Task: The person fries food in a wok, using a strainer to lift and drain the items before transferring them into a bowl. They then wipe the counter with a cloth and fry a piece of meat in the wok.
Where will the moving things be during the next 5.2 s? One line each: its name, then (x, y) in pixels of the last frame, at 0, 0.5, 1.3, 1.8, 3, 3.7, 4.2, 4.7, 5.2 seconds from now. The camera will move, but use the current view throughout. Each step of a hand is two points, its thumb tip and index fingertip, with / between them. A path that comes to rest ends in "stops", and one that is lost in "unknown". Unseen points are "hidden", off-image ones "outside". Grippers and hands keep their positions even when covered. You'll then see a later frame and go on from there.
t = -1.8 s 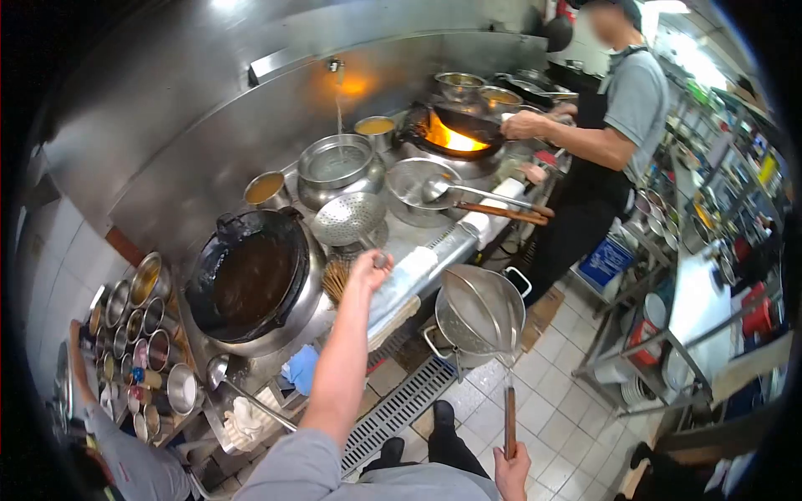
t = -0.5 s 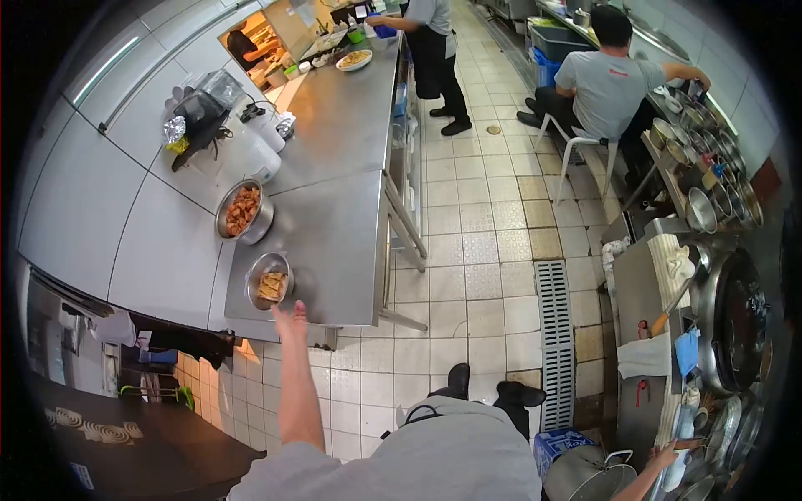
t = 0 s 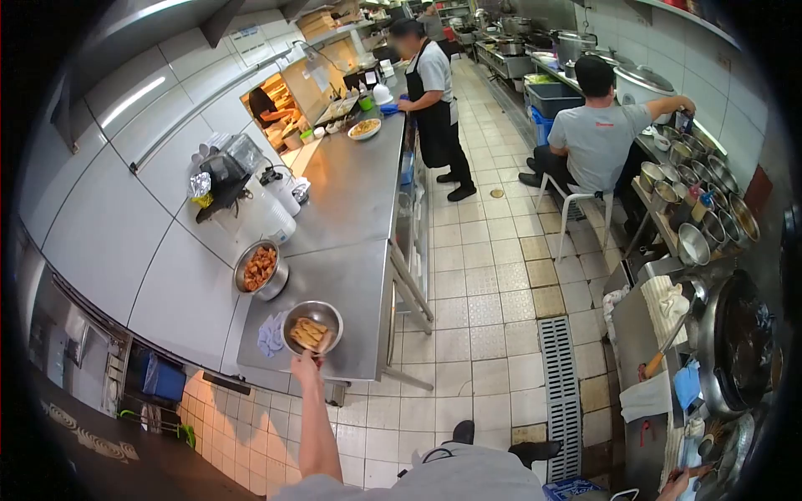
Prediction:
small steel bowl: (312, 329) (496, 404) hidden hidden (723, 358) (633, 327) (600, 334) (595, 359) (576, 357)
piece of meat: (309, 334) hidden hidden hidden hidden (751, 344) stops

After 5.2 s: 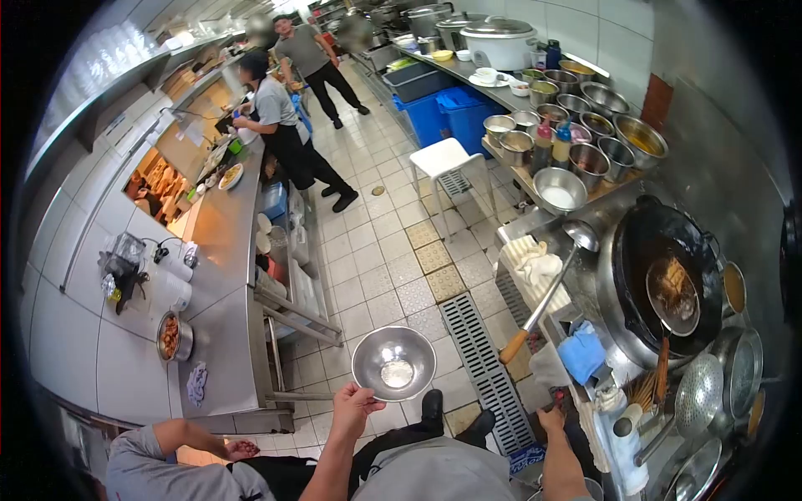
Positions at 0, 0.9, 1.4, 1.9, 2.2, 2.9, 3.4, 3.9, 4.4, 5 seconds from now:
small steel bowl: (393, 363) (303, 378) (234, 381) (208, 353) stops
white cloth: (549, 366) (549, 366) (549, 366) (549, 366) (549, 366) (554, 368) (529, 380) stops
left hand: (370, 389)/(366, 391) (292, 404)/(290, 406) (233, 392)/(234, 391) (314, 380)/(321, 380) (351, 403)/(353, 396) (412, 399)/(416, 383) (469, 408)/(477, 390) (462, 405)/(466, 397) stops
right hand: (537, 409)/(560, 399) (535, 417)/(558, 409) (485, 419)/(503, 413) (463, 418)/(475, 420) (452, 414)/(466, 414) (536, 373)/(543, 374) (508, 391)/(503, 388) (541, 409)/(558, 403) unknown

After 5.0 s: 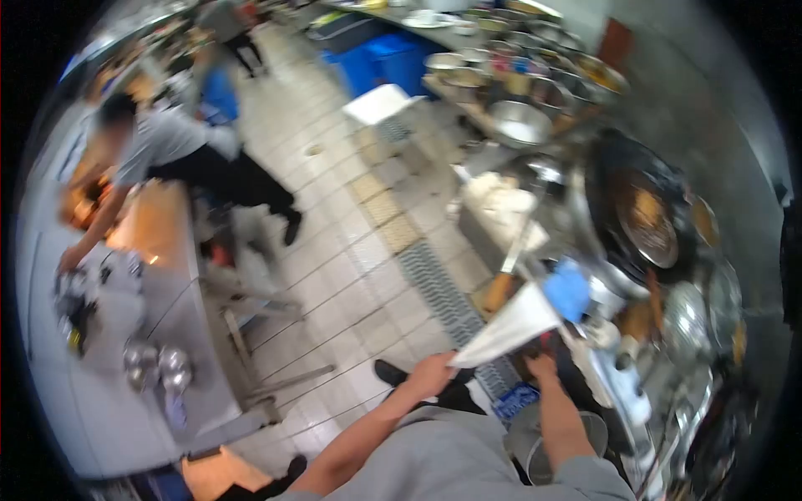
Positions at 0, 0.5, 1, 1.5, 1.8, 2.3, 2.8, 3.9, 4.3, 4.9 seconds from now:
white cloth: (511, 326) (510, 325) (509, 328) (516, 327) (509, 330) (515, 305) stops
left hand: (455, 369)/(460, 357) (452, 368)/(454, 356) (438, 365)/(443, 355) (386, 344)/(391, 346) (356, 322)/(358, 322) (307, 247)/(305, 253) (322, 180)/(324, 185) (393, 109)/(387, 105) (372, 103)/(369, 100) outside
right hand: (522, 358)/(536, 350) (525, 359)/(547, 348) (520, 346)/(520, 352) (464, 334)/(464, 334) (455, 325)/(455, 331) (408, 266)/(412, 274) (385, 186)/(391, 195) (366, 221)/(363, 225) (331, 200)/(324, 204) (278, 180)/(279, 173)

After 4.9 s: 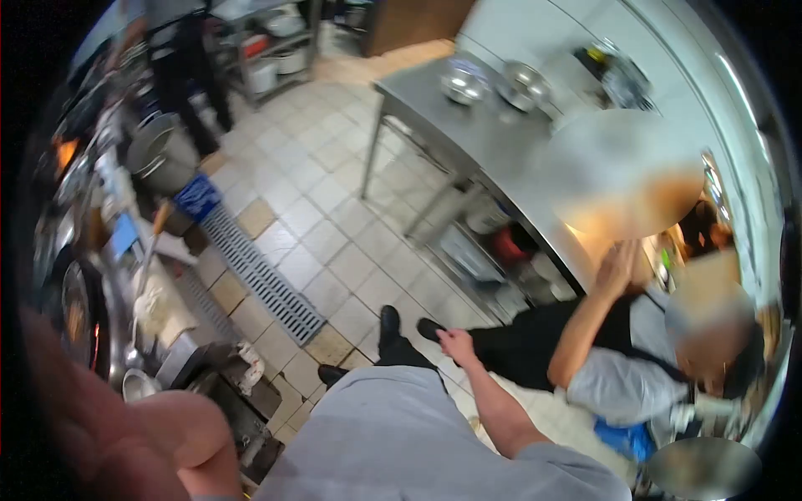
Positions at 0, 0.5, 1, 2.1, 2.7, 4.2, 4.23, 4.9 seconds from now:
right hand: (438, 332)/(442, 343) (406, 328)/(413, 327) (375, 344)/(380, 345) (428, 344)/(435, 342) (429, 324)/(432, 324) (428, 319)/(434, 318) (427, 318)/(432, 317) (373, 299)/(382, 297)

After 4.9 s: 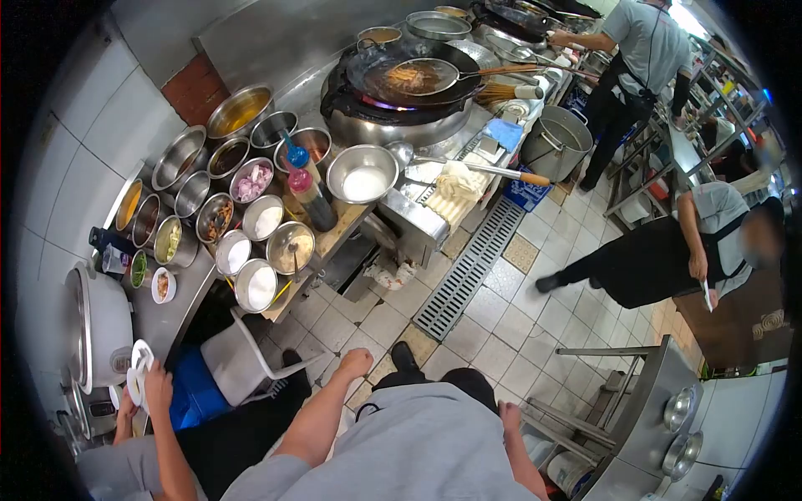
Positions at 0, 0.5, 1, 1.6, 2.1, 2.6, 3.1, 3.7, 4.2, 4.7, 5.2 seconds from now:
piece of meat: (405, 76) (405, 76) (405, 76) (405, 76) (405, 76) (405, 76) (405, 76) (405, 76) (405, 76) (405, 76) (435, 66)
left hand: (372, 357)/(372, 359) (439, 343)/(437, 355) (402, 321)/(427, 335) (389, 312)/(413, 308) (439, 296)/(457, 302) (564, 275)/(572, 286) (611, 253)/(617, 265) (608, 171)/(616, 181) (611, 116)/(609, 116) (630, 93)/(628, 91) (634, 102)/(631, 101)
right hand: (498, 402)/(498, 408) (410, 392)/(410, 349) (379, 395)/(388, 353) (362, 370)/(385, 338) (413, 338)/(431, 323) (561, 303)/(559, 298) (617, 270)/(611, 274) (614, 176)/(610, 184) (590, 114)/(577, 119) (533, 59)/(527, 70) (515, 63)/(519, 65)

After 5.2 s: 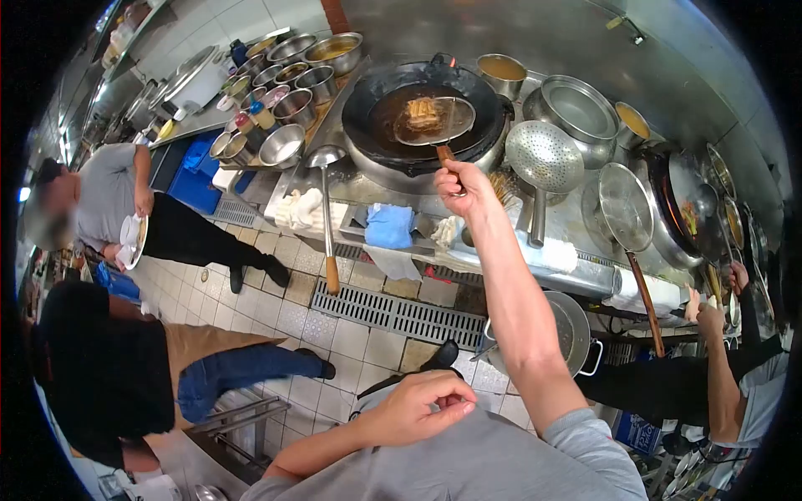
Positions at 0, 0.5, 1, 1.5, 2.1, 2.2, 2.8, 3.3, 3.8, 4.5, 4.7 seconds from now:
mesh strainer with wooden handle: (434, 120) (411, 118) (368, 104) (385, 88) (400, 100) (430, 86) (460, 95) (467, 73) (473, 97) (467, 101) (464, 64)
piece of meat: (422, 113) (385, 123) (334, 134) (340, 162) stops
left hand: (468, 410)/(472, 401) (414, 452)/(417, 445) (408, 479)/(411, 472) outside outside outside outside outside stops
right hand: (445, 160)/(446, 168) (434, 166)/(435, 166) (388, 156)/(394, 163) (422, 196)/(427, 163) (444, 201)/(453, 171) (456, 196)/(464, 170) (450, 161)/(453, 163) stops

